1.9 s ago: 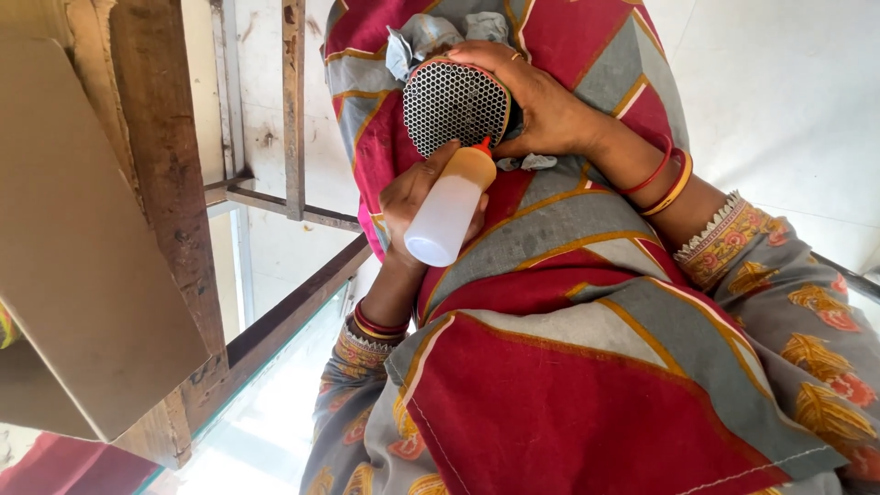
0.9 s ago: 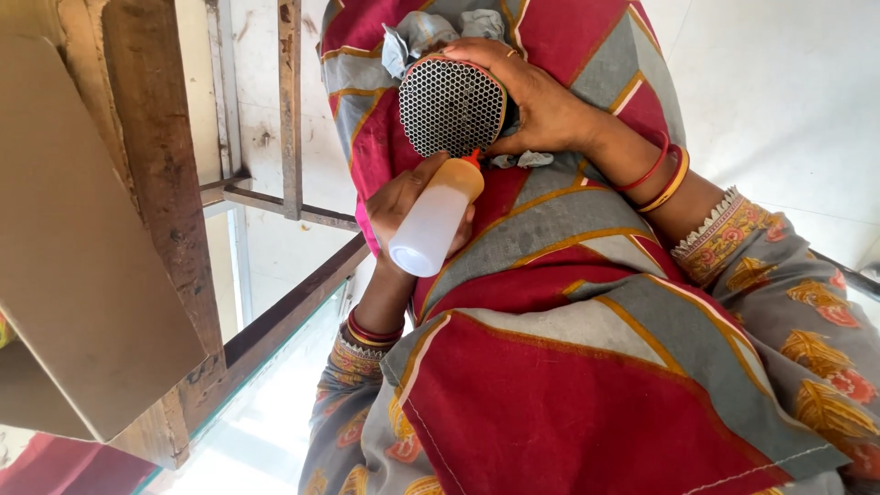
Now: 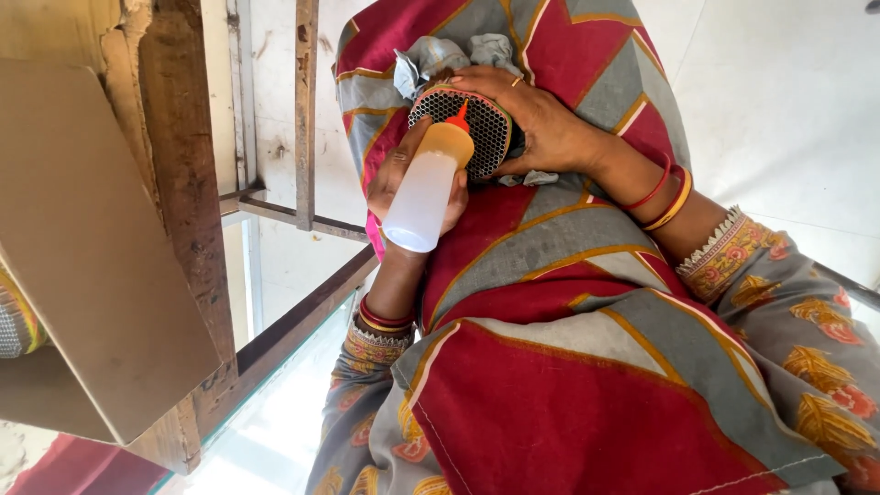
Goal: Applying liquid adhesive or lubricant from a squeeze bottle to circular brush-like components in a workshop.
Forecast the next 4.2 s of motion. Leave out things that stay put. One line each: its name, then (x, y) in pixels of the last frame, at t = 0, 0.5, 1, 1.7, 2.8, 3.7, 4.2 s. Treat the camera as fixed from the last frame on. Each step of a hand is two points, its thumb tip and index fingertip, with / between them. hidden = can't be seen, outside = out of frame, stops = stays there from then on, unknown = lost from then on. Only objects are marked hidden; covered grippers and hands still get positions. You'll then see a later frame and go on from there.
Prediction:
translucent squeeze bottle with red nozzle: (428, 186) (428, 192) (434, 188) (427, 189) (432, 200) (431, 206) (430, 210)
left hand: (466, 168)/(424, 130) (469, 171)/(419, 130) (468, 170)/(426, 126) (468, 170)/(424, 133) (468, 184)/(423, 139) (467, 188)/(427, 146) (466, 192)/(426, 148)

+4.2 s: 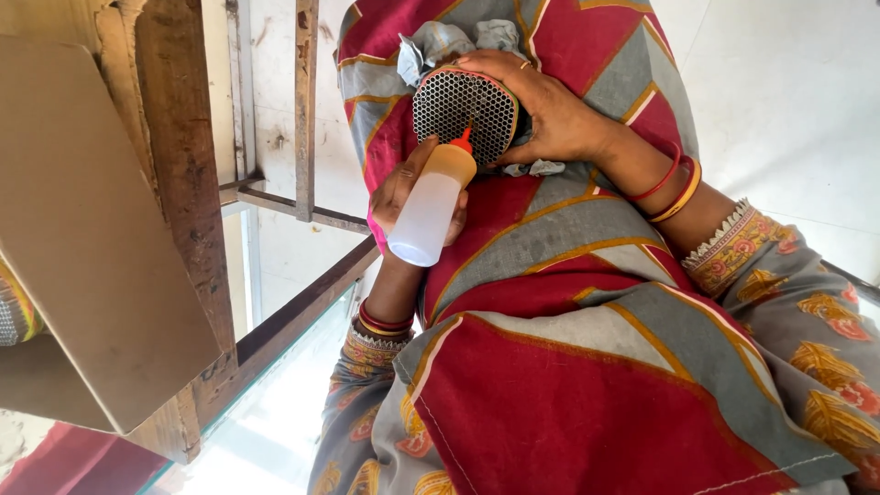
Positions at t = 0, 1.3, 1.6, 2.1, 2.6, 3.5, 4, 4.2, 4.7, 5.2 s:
translucent squeeze bottle with red nozzle: (432, 203) (434, 209) (434, 214) (431, 217) (432, 220) (427, 228) stops
left hand: (468, 185)/(428, 140) (464, 188)/(426, 148) (465, 194)/(429, 157) (465, 198)/(426, 157) (466, 202)/(428, 161) (464, 211)/(431, 175) (464, 214)/(438, 186) (463, 212)/(440, 190) (460, 216)/(432, 192) (459, 217)/(430, 187)

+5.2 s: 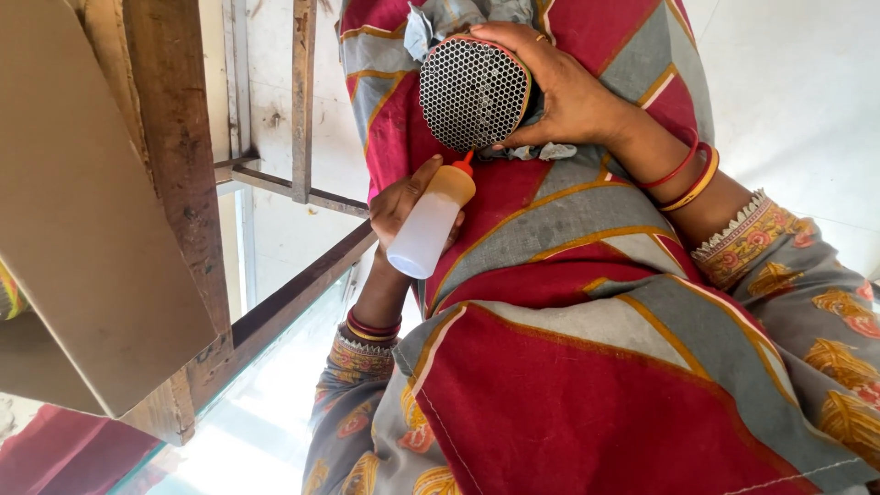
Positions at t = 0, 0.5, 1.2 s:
translucent squeeze bottle with red nozzle: (432, 220) (409, 204) (435, 161)
left hand: (466, 204)/(437, 172) (442, 186)/(414, 137) (472, 144)/(446, 116)
right hand: (497, 152)/(478, 34) (499, 152)/(475, 38) (504, 156)/(479, 57)

